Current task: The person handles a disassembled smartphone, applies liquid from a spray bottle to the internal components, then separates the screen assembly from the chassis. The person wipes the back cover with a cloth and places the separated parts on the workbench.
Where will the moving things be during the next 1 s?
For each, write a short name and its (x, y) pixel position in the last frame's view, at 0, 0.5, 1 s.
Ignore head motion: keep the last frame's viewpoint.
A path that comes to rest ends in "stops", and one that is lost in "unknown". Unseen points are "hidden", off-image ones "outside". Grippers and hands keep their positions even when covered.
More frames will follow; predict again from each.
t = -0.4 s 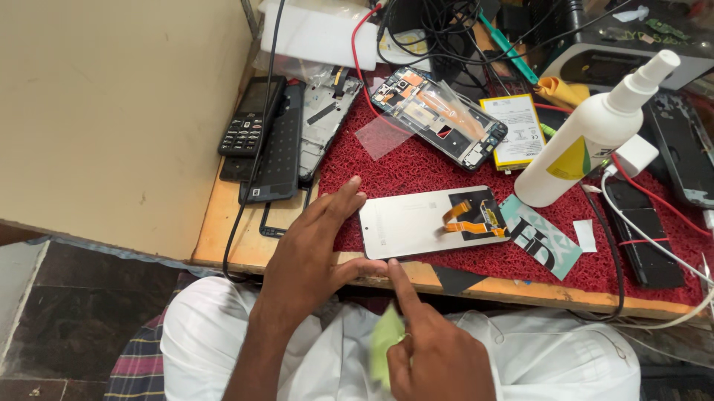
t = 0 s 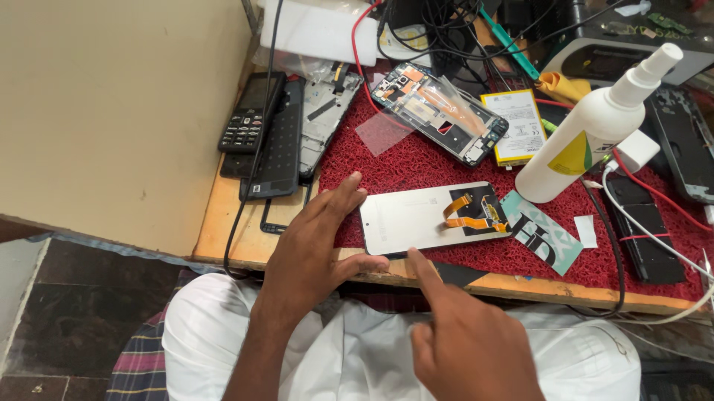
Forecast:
small light green cloth: (394, 336) (405, 332) (410, 333)

